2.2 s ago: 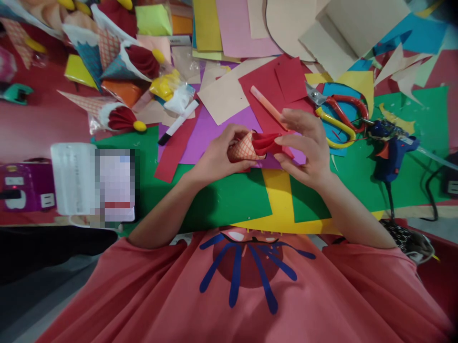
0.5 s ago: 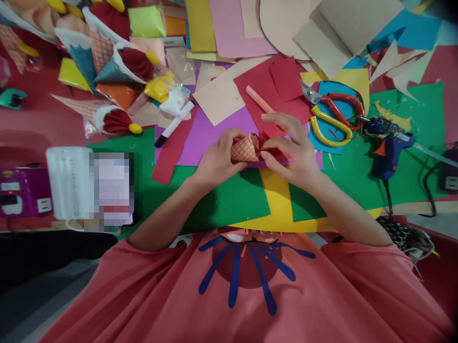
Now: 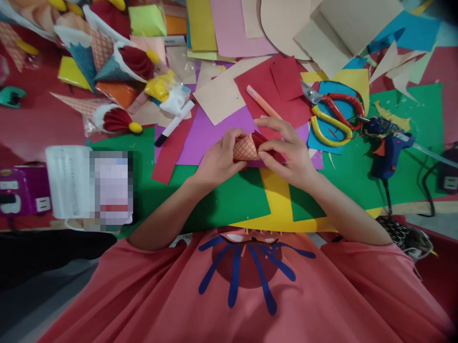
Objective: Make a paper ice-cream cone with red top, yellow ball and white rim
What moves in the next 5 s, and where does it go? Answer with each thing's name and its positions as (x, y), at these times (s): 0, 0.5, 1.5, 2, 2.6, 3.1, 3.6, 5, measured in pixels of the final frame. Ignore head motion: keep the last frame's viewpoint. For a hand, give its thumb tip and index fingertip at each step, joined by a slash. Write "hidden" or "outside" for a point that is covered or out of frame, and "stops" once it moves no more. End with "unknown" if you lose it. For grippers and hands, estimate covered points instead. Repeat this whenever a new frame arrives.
left hand: (241, 160)/(244, 137) (246, 162)/(243, 134) (245, 161)/(250, 138) (245, 160)/(245, 135) (251, 158)/(244, 137) stops
right hand: (260, 153)/(257, 158) (257, 158)/(255, 159) (270, 147)/(262, 148) (264, 151)/(259, 151) (259, 159)/(253, 160) (255, 160)/(252, 160) (267, 153)/(260, 151) (257, 155)/(253, 156)

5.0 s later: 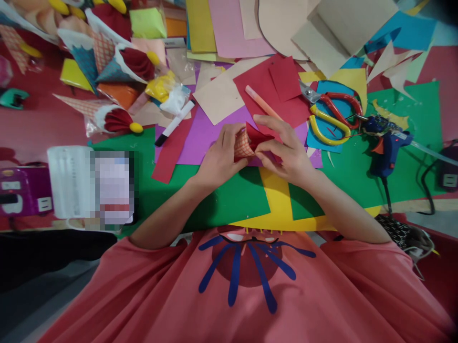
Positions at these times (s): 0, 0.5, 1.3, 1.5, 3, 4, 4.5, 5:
checkered paper cone with red pleated top: (248, 142) (249, 139) (254, 153) (256, 156) (253, 147) (249, 142) (252, 147) (253, 148)
left hand: (248, 155)/(248, 128) (249, 154)/(245, 130) (257, 162)/(256, 143) (257, 164)/(256, 147) (255, 162)/(253, 137) (252, 156)/(245, 133) (252, 157)/(248, 135) (253, 160)/(250, 138)
right hand: (256, 154)/(252, 155) (276, 139)/(271, 141) (276, 149)/(262, 148) (276, 151)/(260, 151) (263, 154)/(259, 157) (258, 155)/(258, 153) (263, 141)/(266, 146) (260, 142)/(267, 148)

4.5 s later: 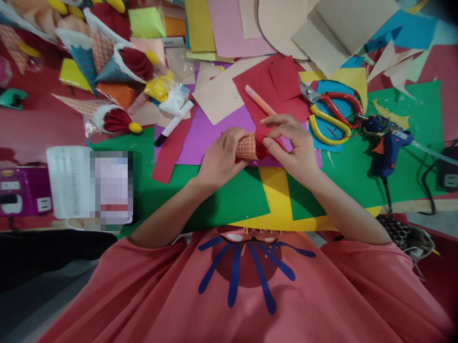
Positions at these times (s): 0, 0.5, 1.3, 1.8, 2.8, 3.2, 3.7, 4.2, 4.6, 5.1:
left hand: (251, 157)/(248, 135) (252, 160)/(250, 137) (261, 164)/(256, 141) (260, 163)/(255, 140) (254, 164)/(255, 141) (253, 163)/(253, 137) (255, 158)/(251, 133) (256, 152)/(254, 138) (255, 144)/(259, 142) (256, 150)/(255, 141)
right hand: (262, 141)/(266, 146) (260, 142)/(267, 148) (269, 155)/(264, 152) (263, 159)/(261, 157) (263, 148)/(264, 153) (260, 149)/(263, 155) (259, 146)/(259, 151) (281, 137)/(275, 128) (279, 145)/(267, 143) (264, 149)/(258, 151)

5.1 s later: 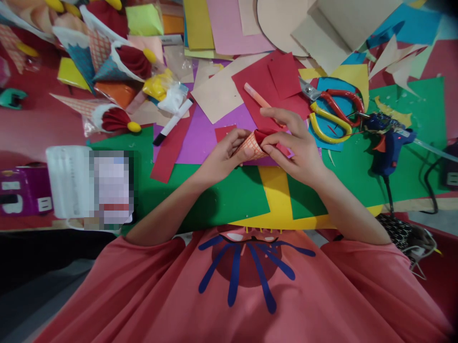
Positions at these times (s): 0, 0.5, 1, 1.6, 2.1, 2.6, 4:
left hand: (255, 149)/(255, 140) (254, 148)/(252, 136) (256, 152)/(250, 134) (258, 155)/(250, 134) (256, 156)/(249, 131) (257, 160)/(252, 134) (246, 152)/(252, 136)
right hand: (264, 148)/(258, 150) (262, 151)/(258, 152) (275, 142)/(268, 139) (261, 149)/(255, 154) (261, 150)/(261, 149) (257, 154)/(255, 152) (261, 150)/(259, 147)

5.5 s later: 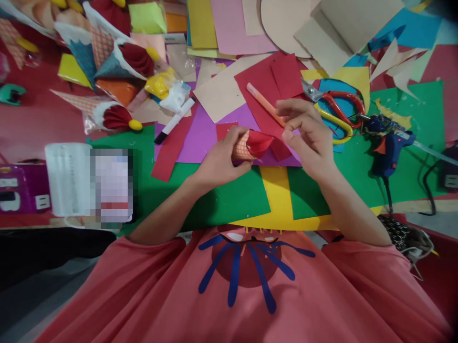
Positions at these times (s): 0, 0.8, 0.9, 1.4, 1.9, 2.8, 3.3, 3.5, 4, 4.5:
checkered paper cone with red pleated top: (251, 145) (253, 154) (253, 154) (255, 153) (256, 147) (254, 149) (254, 147) (254, 147) (255, 145) (257, 141)
left hand: (248, 159)/(252, 133) (249, 167)/(260, 142) (249, 166)/(259, 142) (249, 165)/(260, 140) (245, 158)/(257, 133) (262, 163)/(259, 135) (262, 156)/(262, 133) (262, 156)/(261, 132) (260, 156)/(261, 129) (259, 156)/(257, 127)
right hand: (283, 133)/(282, 139) (261, 159)/(262, 162) (262, 158)/(261, 162) (265, 155)/(265, 160) (264, 148)/(262, 155) (266, 147)/(263, 151) (261, 153)/(256, 158) (258, 157)/(254, 157) (260, 158)/(258, 154) (260, 154)/(260, 155)

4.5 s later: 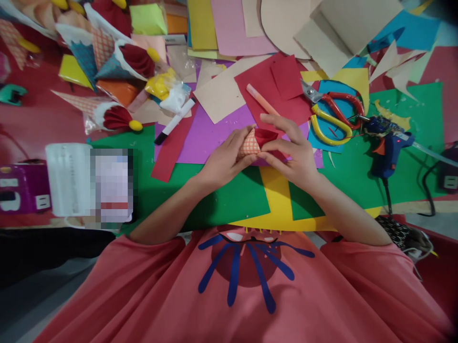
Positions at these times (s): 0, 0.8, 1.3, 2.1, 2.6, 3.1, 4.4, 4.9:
checkered paper cone with red pleated top: (256, 142) (268, 138) (267, 148) (256, 158) (271, 150) (267, 149) (261, 148) (262, 141)
left hand: (259, 156)/(257, 127) (261, 156)/(263, 129) (256, 168)/(268, 131) (249, 167)/(265, 142) (253, 158)/(263, 149) (253, 159)/(256, 153) (245, 157)/(248, 154) (255, 165)/(256, 126)
right hand: (259, 154)/(260, 155) (258, 162)/(257, 129) (259, 160)/(253, 130) (250, 169)/(248, 145) (258, 160)/(259, 132) (257, 158)/(253, 135) (258, 160)/(253, 133) (249, 163)/(258, 126)

